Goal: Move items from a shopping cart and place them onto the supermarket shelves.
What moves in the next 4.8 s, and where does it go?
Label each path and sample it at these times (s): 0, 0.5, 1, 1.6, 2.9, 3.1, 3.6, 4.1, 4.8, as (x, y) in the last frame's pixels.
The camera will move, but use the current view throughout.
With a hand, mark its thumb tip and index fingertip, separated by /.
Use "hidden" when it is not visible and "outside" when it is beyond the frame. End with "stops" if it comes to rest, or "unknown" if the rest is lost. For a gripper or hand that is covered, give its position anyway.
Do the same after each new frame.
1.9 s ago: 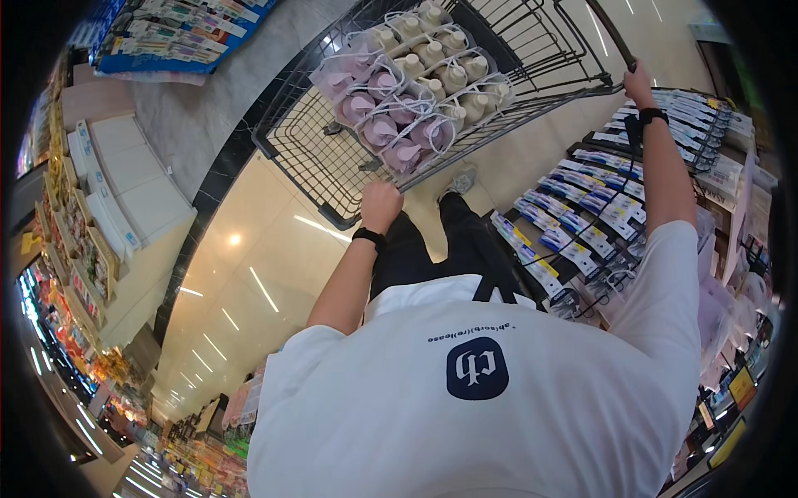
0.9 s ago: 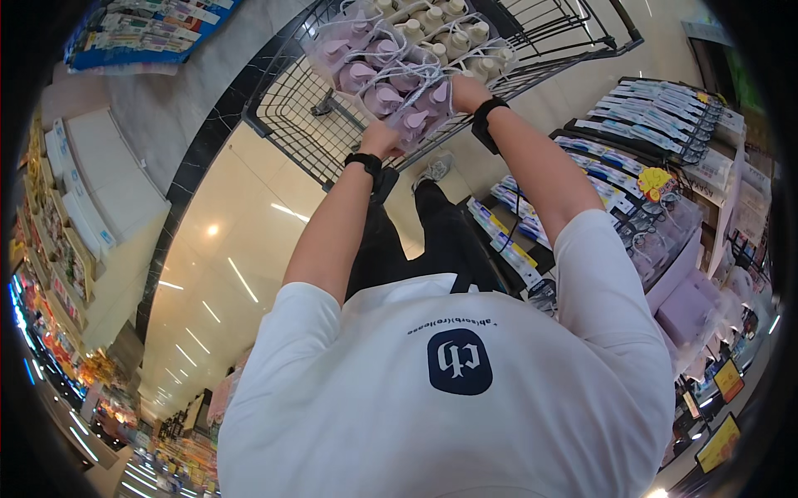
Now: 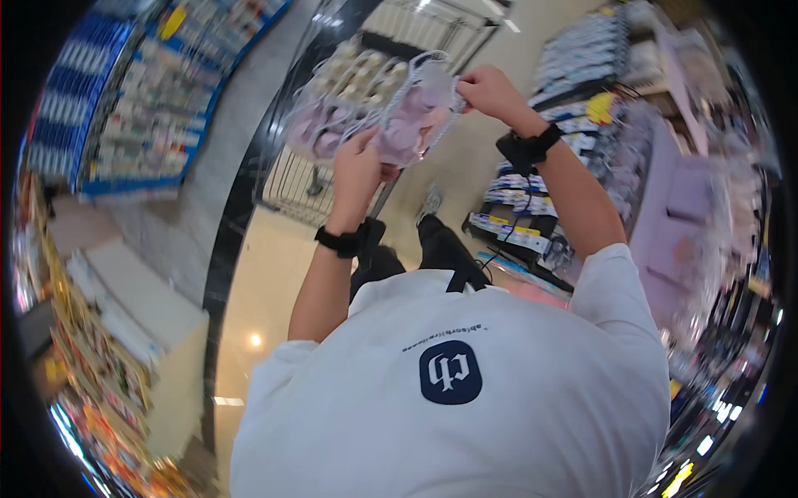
clear gift bag of pink bottles: (414, 115) (705, 202) (710, 296) (710, 276) (713, 177) (710, 169) (705, 176) stops
left hand: (373, 145)/(384, 133) (617, 87)/(617, 94) (708, 208)/(702, 217) (693, 235)/(682, 237) (666, 162)/(675, 173) (666, 156)/(675, 166) (664, 164)/(675, 171) (661, 160)/(674, 167) (617, 85)/(617, 77)
right hand: (458, 85)/(458, 96) (701, 157)/(692, 161) (706, 301)/(698, 302) (665, 310)/(659, 308) (647, 185)/(664, 203) (655, 176)/(667, 198) (657, 183)/(672, 200) (658, 183)/(670, 218) (643, 168)/(645, 169)

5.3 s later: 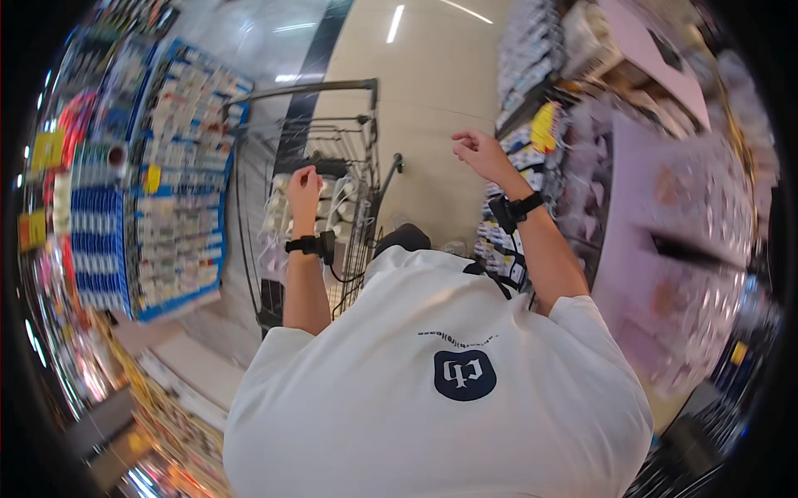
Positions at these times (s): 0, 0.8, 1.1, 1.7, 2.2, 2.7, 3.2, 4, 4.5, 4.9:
metal shopping cart: (318, 205) (303, 226) (309, 229) (316, 231) (324, 226) stops
clear gift bag of pink bottles: hidden (300, 266) (300, 266) (300, 266) (300, 266) (300, 266) (308, 252) (309, 258) (305, 266) (308, 310)
left hand: (313, 170)/(315, 168) (343, 335)/(340, 335) (340, 332)/(337, 331) (327, 324)/(326, 322) (321, 313)/(319, 311) (308, 294)/(287, 290) (318, 259)/(308, 255) (310, 261)/(313, 268) (304, 268)/(305, 269) (298, 301)/(301, 305)
right hand: (455, 147)/(455, 139) (359, 84)/(366, 77) (366, 86)/(371, 78) (386, 96)/(389, 86) (403, 103)/(405, 88) (329, 238)/(335, 235) (328, 231)/(330, 228) (334, 240)/(341, 235) (331, 234)/(335, 231) (348, 272)/(354, 269)

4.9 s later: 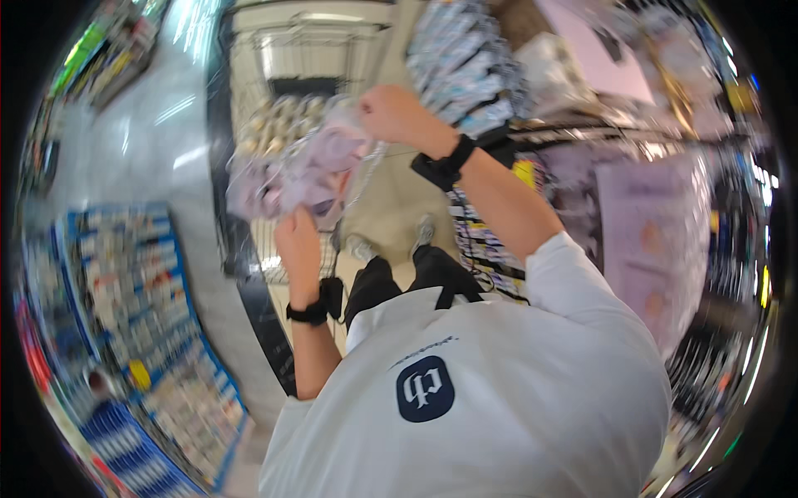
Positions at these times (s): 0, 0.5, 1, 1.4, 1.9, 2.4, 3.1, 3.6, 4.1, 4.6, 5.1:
metal shopping cart: (299, 137) (299, 137) (299, 137) (299, 137) (299, 137) (299, 137) (299, 137) (299, 137) (293, 172) (290, 194) (317, 185)
clear gift bag of pink bottles: (327, 164) (602, 142) (671, 178) (674, 181) (660, 183) (654, 181) stops
left hand: (301, 206)/(306, 222) (541, 122)/(530, 150) (669, 171)/(660, 181) (672, 185)/(653, 193) (623, 195)/(641, 165) (614, 192)/(624, 178) (514, 131)/(509, 119) (302, 292)/(298, 275) (269, 277)/(265, 263) (293, 284)/(290, 275) (316, 278)/(319, 275)
right hand: (368, 118)/(373, 118) (625, 106)/(620, 105) (694, 157)/(692, 154) (686, 176)/(687, 174) (687, 195)/(696, 196) (621, 196)/(620, 206) (568, 194)/(566, 196) (467, 232)/(464, 225) (339, 282)/(333, 272) (351, 282)/(345, 276) (409, 257)/(399, 250)

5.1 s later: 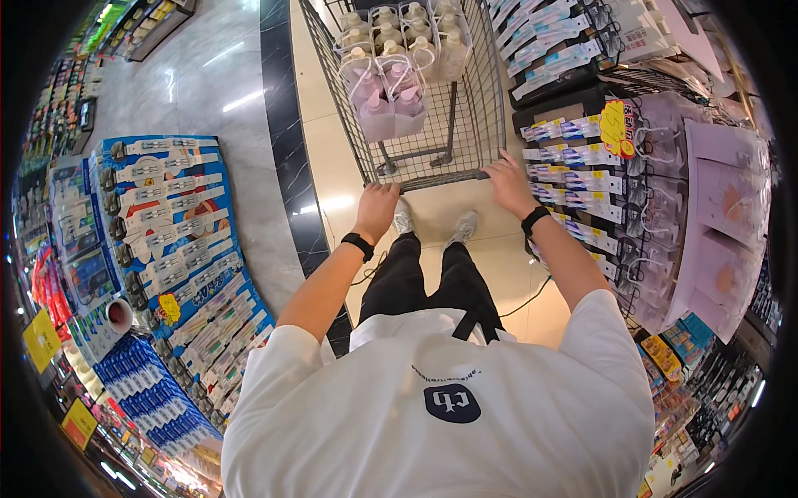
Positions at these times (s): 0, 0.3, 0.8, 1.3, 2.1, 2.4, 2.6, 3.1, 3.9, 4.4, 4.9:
metal shopping cart: (411, 81) (419, 73) (424, 50) stops
clear gift bag of pink bottles: (407, 100) (407, 100) (410, 88) (404, 89) (436, 97) (506, 101) (599, 156) (695, 342) (729, 299) (730, 284) (727, 279)
left hand: (391, 196)/(394, 192) (412, 188)/(402, 188) (414, 109)/(423, 130) (422, 128)/(427, 138) (406, 133)/(403, 135) (433, 107)/(429, 105) (511, 92)/(499, 106) (714, 264)/(696, 268) (745, 248)/(734, 242) (717, 264)/(726, 243) (700, 258)/(716, 240)
right hand: (496, 179)/(485, 170) (499, 173)/(493, 165) (424, 79)/(429, 81) (412, 66)/(408, 59) (482, 87)/(485, 92) (572, 126)/(573, 134) (646, 198)/(643, 206) (699, 357)/(693, 352) (724, 322)/(714, 320) (698, 288)/(706, 289) (693, 281)/(703, 290)

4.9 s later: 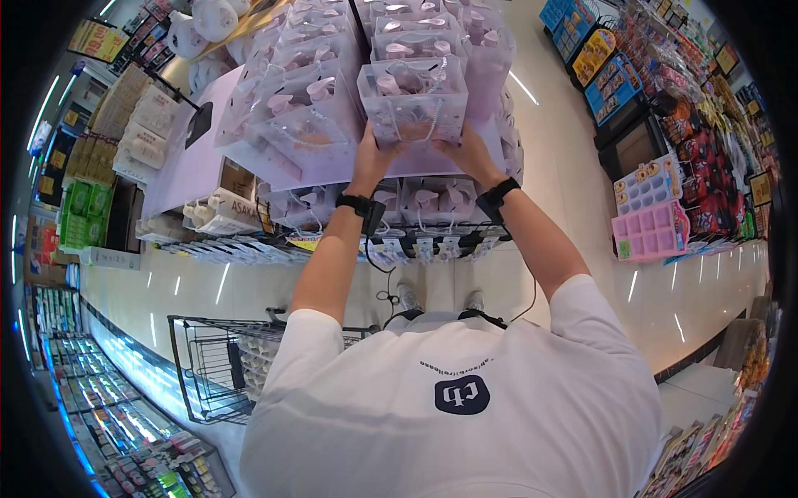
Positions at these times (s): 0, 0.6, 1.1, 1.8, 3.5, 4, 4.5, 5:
clear gift bag of pink bottles: (414, 100) (407, 115) stops
clear gift bag of pink bottles: (298, 403) (298, 403) (298, 403) (297, 400) (270, 437) (409, 350) (506, 195) (513, 128)
left hand: (406, 145)/(383, 116) (346, 353)/(345, 351) (358, 436)/(358, 433) (297, 398)/(285, 400) (313, 399)/(263, 390) (414, 309)/(342, 302) (501, 193)/(433, 189) (497, 158)/(445, 162)
right hand: (439, 145)/(453, 114) (428, 242)/(424, 239) (363, 336)/(359, 333) (303, 380)/(308, 378) (205, 441)/(212, 428) (294, 324)/(305, 310) (477, 76)/(476, 83) (483, 63)/(481, 69)

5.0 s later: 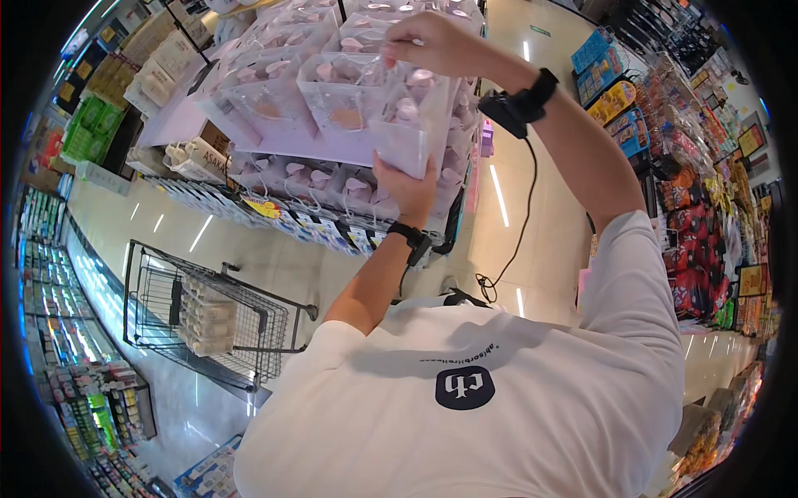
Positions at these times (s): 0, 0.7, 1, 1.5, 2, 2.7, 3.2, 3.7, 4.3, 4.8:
metal shopping cart: (209, 317) (209, 317) (209, 317) (209, 317) (209, 317) (209, 317) (209, 317) (206, 315) (204, 304) (185, 284)
clear gift bag of pink bottles: (414, 118) (447, 121) (417, 119) (415, 108) (419, 110) (420, 127) stops
left hand: (433, 159)/(376, 151) (427, 171)/(366, 158) (424, 169)/(366, 156) (432, 159)/(373, 145) (424, 170)/(365, 153) (282, 374)/(284, 373) (326, 427)/(330, 427) (283, 400)/(283, 400) (250, 363)/(256, 367) (182, 334)/(185, 338)
right hand: (387, 51)/(393, 58) (462, 68)/(449, 48) (460, 113)/(452, 98) (425, 147)/(440, 106) (435, 154)/(445, 113) (483, 226)/(478, 217) (369, 288)/(366, 281) (264, 302)/(272, 290) (260, 282)/(267, 278) (242, 289)/(259, 271)

